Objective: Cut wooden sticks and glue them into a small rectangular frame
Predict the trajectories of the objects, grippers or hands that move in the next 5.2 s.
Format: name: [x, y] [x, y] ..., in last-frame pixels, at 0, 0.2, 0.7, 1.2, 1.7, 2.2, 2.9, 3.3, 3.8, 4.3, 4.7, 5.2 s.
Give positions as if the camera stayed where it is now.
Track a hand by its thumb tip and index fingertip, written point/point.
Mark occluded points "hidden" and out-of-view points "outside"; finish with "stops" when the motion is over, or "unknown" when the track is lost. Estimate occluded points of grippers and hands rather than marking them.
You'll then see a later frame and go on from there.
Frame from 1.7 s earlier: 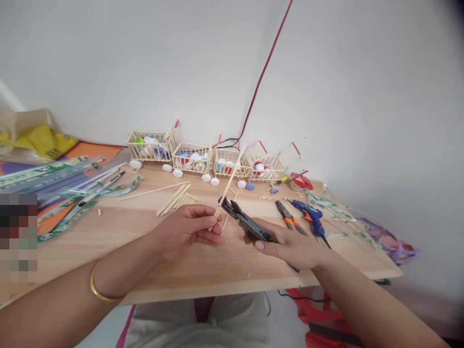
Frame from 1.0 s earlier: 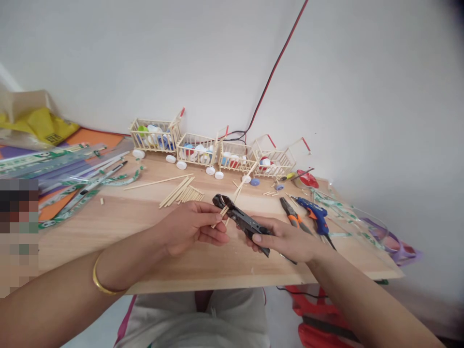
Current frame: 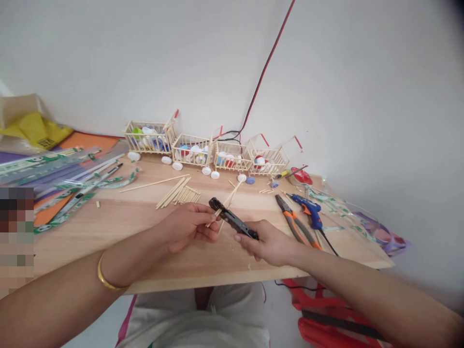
black cutting pliers: [233, 219] [230, 220] [229, 221] [275, 211] [283, 242] [283, 242] [283, 242] [283, 242] [275, 218] [276, 203] [275, 213] [275, 213]
long wooden stick: [231, 197] [228, 199] [220, 185] [220, 185] [220, 185] [222, 189] [225, 197] [229, 204] [213, 181] [219, 187] [219, 187] [225, 189]
short wooden stick pieces: [213, 218] [212, 219] [210, 217] [216, 210] [214, 203] [202, 188] [210, 201] [218, 217] [209, 202] [213, 205] [212, 208] [214, 210]
left hand: [222, 219]/[221, 221] [219, 221]/[217, 221] [217, 223]/[213, 222] [220, 217]/[216, 214] [220, 213]/[213, 211] [207, 190]/[206, 192] [214, 205]/[213, 205] [224, 220]/[223, 219] [216, 206]/[211, 206] [220, 209]/[216, 208] [221, 209]/[219, 209] [221, 210]/[218, 212]
right hand: [236, 237]/[243, 244] [233, 237]/[242, 245] [230, 236]/[242, 244] [269, 223]/[283, 209] [257, 201]/[254, 195] unknown

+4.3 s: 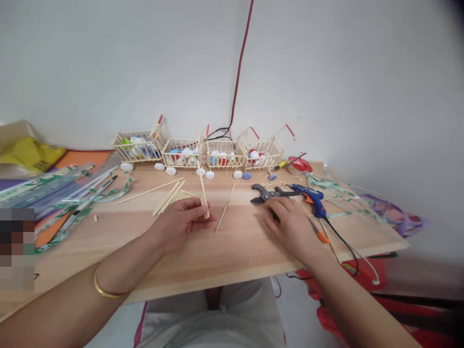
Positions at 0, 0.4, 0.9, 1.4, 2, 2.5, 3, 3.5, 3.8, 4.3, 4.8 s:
black cutting pliers: [271, 196] [272, 207] stops
long wooden stick: [203, 189] [203, 188] [211, 190] [208, 190] [211, 188] [230, 182] [227, 183] [222, 184] [216, 187] [209, 185] [208, 184]
short wooden stick pieces: [204, 207] [204, 210] [207, 212] [205, 210] [208, 209] [217, 203] [215, 205] [213, 208] [210, 209] stops
left hand: [211, 209]/[207, 209] [212, 210]/[211, 210] [213, 210]/[211, 213] [211, 209]/[209, 212] [212, 213]/[212, 215] [197, 198]/[194, 189] [200, 206]/[196, 210] [215, 209]/[214, 212] [216, 210]/[214, 214] [213, 210]/[212, 212] [211, 206]/[211, 210]
right hand: [264, 215]/[261, 209] [207, 223]/[202, 194] [206, 224]/[204, 201] [205, 222]/[202, 200] [211, 215]/[212, 191] [222, 195]/[225, 201] [218, 196]/[224, 203] [214, 200]/[220, 207] [211, 208]/[213, 203] [209, 217]/[202, 200] [208, 220]/[210, 193]

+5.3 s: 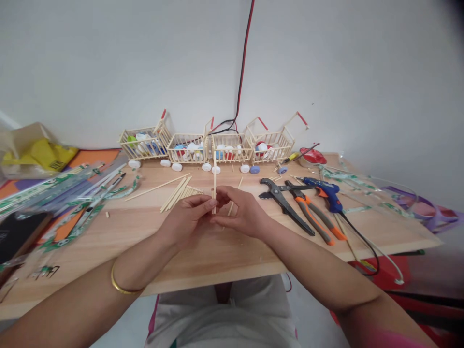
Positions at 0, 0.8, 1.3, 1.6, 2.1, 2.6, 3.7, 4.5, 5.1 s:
long wooden stick: [215, 180] [215, 181] [215, 181] [215, 182] [216, 182] [195, 172] [210, 185] [213, 182] [224, 189]
left hand: [218, 202]/[218, 206] [218, 203]/[219, 208] [219, 204]/[218, 210] [221, 206]/[218, 214] [221, 206]/[220, 213] [205, 188]/[204, 196] [218, 203]/[217, 208] [218, 205]/[218, 208] [220, 210]/[220, 215]
right hand: [213, 220]/[214, 198] [216, 215]/[210, 198] [213, 221]/[210, 197] [213, 223]/[210, 202] [214, 223]/[210, 201] [212, 214]/[216, 212] [218, 216]/[218, 209] [217, 220]/[222, 208] [220, 208]/[223, 212]

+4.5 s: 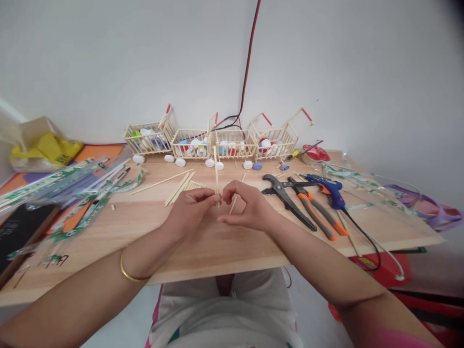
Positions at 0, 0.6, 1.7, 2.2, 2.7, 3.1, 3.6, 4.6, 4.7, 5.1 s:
long wooden stick: [217, 176] [228, 183] [224, 196] [235, 184] [234, 183] [233, 181] [215, 178] [224, 168] stops
left hand: [222, 198]/[222, 201] [224, 203]/[223, 208] [222, 210]/[217, 216] [227, 210]/[228, 209] [228, 200]/[233, 202] [228, 208]/[228, 210] [224, 198]/[221, 199] [221, 198]/[220, 200] stops
right hand: [221, 213]/[226, 201] [223, 202]/[226, 205] [221, 210]/[224, 211] [225, 204]/[227, 208] [226, 198]/[228, 202] [225, 202]/[228, 206] [223, 210]/[227, 202] [283, 212]/[287, 177] [286, 213]/[288, 178] [287, 208]/[286, 184]

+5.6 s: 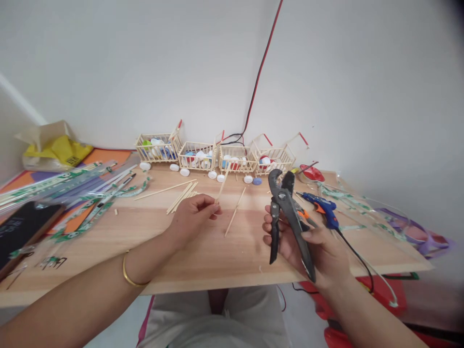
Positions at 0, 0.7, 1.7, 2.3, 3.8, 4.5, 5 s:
black cutting pliers: [287, 215] [236, 214] [232, 213] [229, 207] stops
long wooden stick: [224, 182] [239, 191] [243, 195] [236, 191] [233, 187] [233, 190] [229, 189]
left hand: [221, 206]/[219, 210] [212, 209]/[220, 207] [210, 206]/[217, 207] [207, 203]/[212, 207] [214, 205]/[214, 209] stops
right hand: [298, 224]/[267, 208] [247, 235]/[241, 205] [240, 229]/[241, 217] [239, 221]/[240, 213] [239, 219]/[243, 214] [236, 221]/[246, 216] [237, 220]/[242, 217]

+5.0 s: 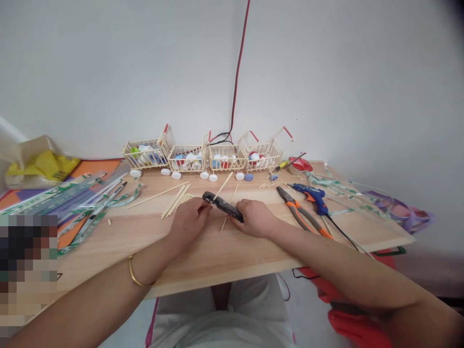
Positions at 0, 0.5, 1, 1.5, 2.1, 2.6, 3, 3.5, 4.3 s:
black cutting pliers: [223, 206] [250, 200] [263, 200] stops
long wooden stick: [222, 188] [208, 185] stops
short wooden stick pieces: hidden hidden [212, 205] [212, 207] [213, 210] [215, 210] [215, 210] [201, 193] [210, 202]
left hand: [209, 206]/[210, 209] [207, 204]/[209, 209] [216, 205]/[213, 207] [216, 207]/[213, 211] [218, 207]/[214, 213] [218, 211]/[218, 212] [220, 213]/[218, 215] [207, 197]/[205, 200] [214, 207]/[212, 202]
right hand: [232, 217]/[237, 214] [251, 214]/[262, 209] [256, 209]/[264, 187] [212, 220]/[212, 203] [213, 226]/[212, 204] [216, 220]/[216, 205] [216, 220]/[216, 206] [235, 186]/[231, 187] [221, 201]/[216, 195]

